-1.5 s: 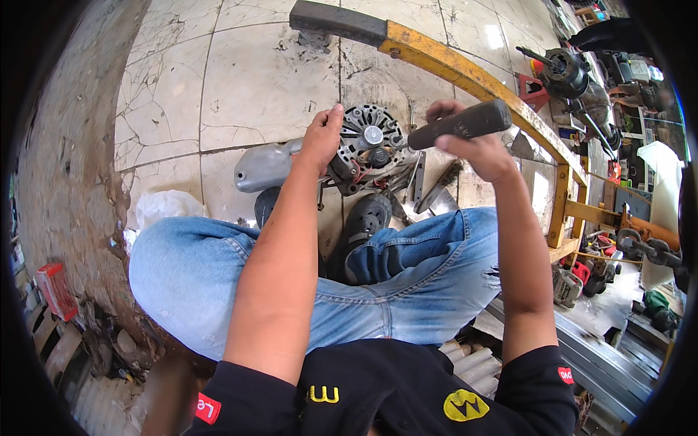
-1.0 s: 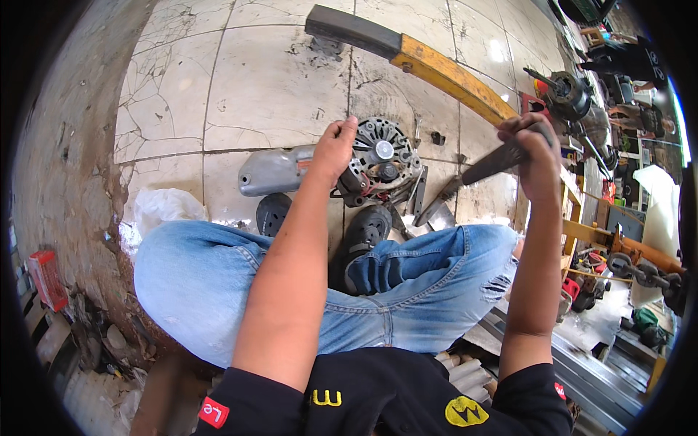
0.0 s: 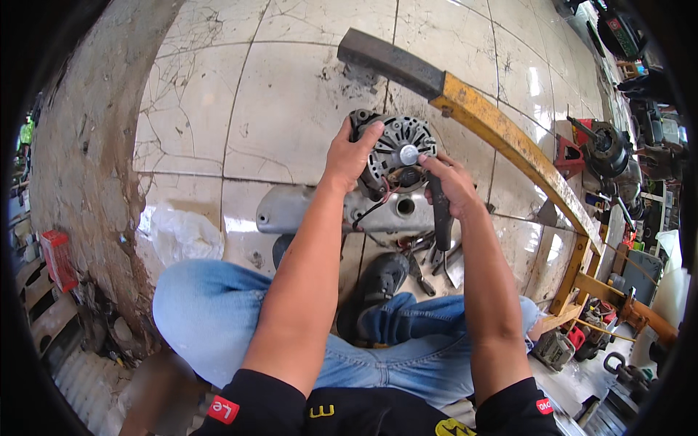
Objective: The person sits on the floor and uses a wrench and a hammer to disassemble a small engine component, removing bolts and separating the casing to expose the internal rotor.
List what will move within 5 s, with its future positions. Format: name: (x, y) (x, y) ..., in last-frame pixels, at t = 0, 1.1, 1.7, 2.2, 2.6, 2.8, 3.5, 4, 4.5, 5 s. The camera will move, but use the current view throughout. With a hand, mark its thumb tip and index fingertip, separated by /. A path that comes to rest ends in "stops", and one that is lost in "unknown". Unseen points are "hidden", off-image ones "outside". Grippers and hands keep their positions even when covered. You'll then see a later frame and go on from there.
round metal alternator: (398, 154) (379, 138) (382, 138) (383, 138) (382, 140) (383, 141) (381, 142) (386, 142) stops
large black-handled screwdriver: (441, 213) (462, 168) (458, 178) (457, 175) (444, 165) (441, 159) (449, 163) (447, 164) (446, 143) (451, 150)
left hand: (379, 124)/(371, 120) (370, 137)/(339, 138) (377, 146)/(349, 135) (378, 146)/(349, 134) (379, 140)/(340, 146) (373, 129)/(342, 151) (372, 132)/(344, 153) (381, 129)/(348, 145) (374, 124)/(347, 141) (372, 121)/(346, 138)
right hand: (421, 158)/(420, 163) (480, 173)/(485, 166) (482, 192)/(480, 173) (482, 184)/(480, 167) (452, 169)/(457, 167) (450, 168)/(449, 155) (469, 172)/(457, 150) (483, 178)/(453, 159) (452, 115)/(472, 105) (467, 129)/(483, 112)

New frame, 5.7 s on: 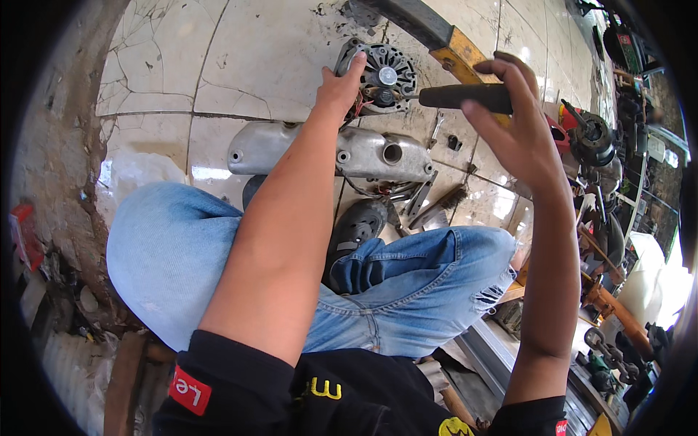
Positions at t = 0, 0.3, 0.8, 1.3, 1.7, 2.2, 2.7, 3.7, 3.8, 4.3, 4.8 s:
large black-handled screwdriver: (465, 98) (462, 95) (466, 108) (477, 111) (501, 111) (507, 109) (509, 101) (519, 114) (518, 114) (519, 114) (513, 109)
left hand: (360, 57)/(326, 71) (349, 55)/(333, 48) (382, 103)/(371, 83) (387, 106)/(382, 83) (384, 103)/(381, 83) (384, 103)/(381, 84) (388, 103)/(387, 91) (391, 105)/(384, 94) (391, 109)/(385, 92) (386, 103)/(387, 91) (395, 104)/(395, 90)
right hand: (475, 95)/(488, 66) (481, 72)/(498, 66) (490, 89)/(509, 70) (497, 96)/(517, 70) (513, 106)/(524, 73) (516, 111)/(520, 78) (545, 104)/(544, 88) (549, 111)/(551, 100) (546, 110)/(549, 97) (545, 110)/(550, 99) (535, 105)/(544, 94)

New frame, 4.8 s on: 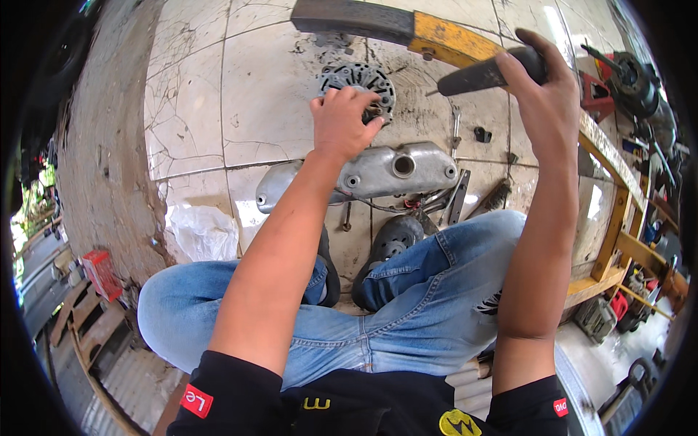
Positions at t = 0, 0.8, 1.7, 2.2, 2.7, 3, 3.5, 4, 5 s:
round metal alternator: (359, 86) (359, 86) (359, 86) (359, 86) (359, 86) (359, 86) (359, 86) (359, 86) (370, 98)
large black-handled screwdriver: (485, 75) (474, 76) (488, 75) (494, 77) (494, 88) (482, 86) (419, 102) (379, 107) (344, 116)
small screw: hidden hidden hidden (349, 81) (308, 130) (318, 136) hidden hidden hidden
left hand: (381, 117)/(376, 104) (386, 119)/(378, 107) (383, 109)/(374, 103) (341, 85)/(346, 75) (305, 126)/(303, 126) (314, 136)/(311, 137) (331, 126)/(321, 115) (376, 138)/(349, 126) (393, 138)/(369, 136)
right hand: (504, 56)/(520, 38) (493, 55)/(505, 35) (522, 57)/(531, 46) (523, 61)/(532, 50) (531, 72)/(539, 63) (517, 68)/(525, 59) (450, 94)/(458, 73) (398, 94)/(417, 72) (348, 111)/(389, 115)

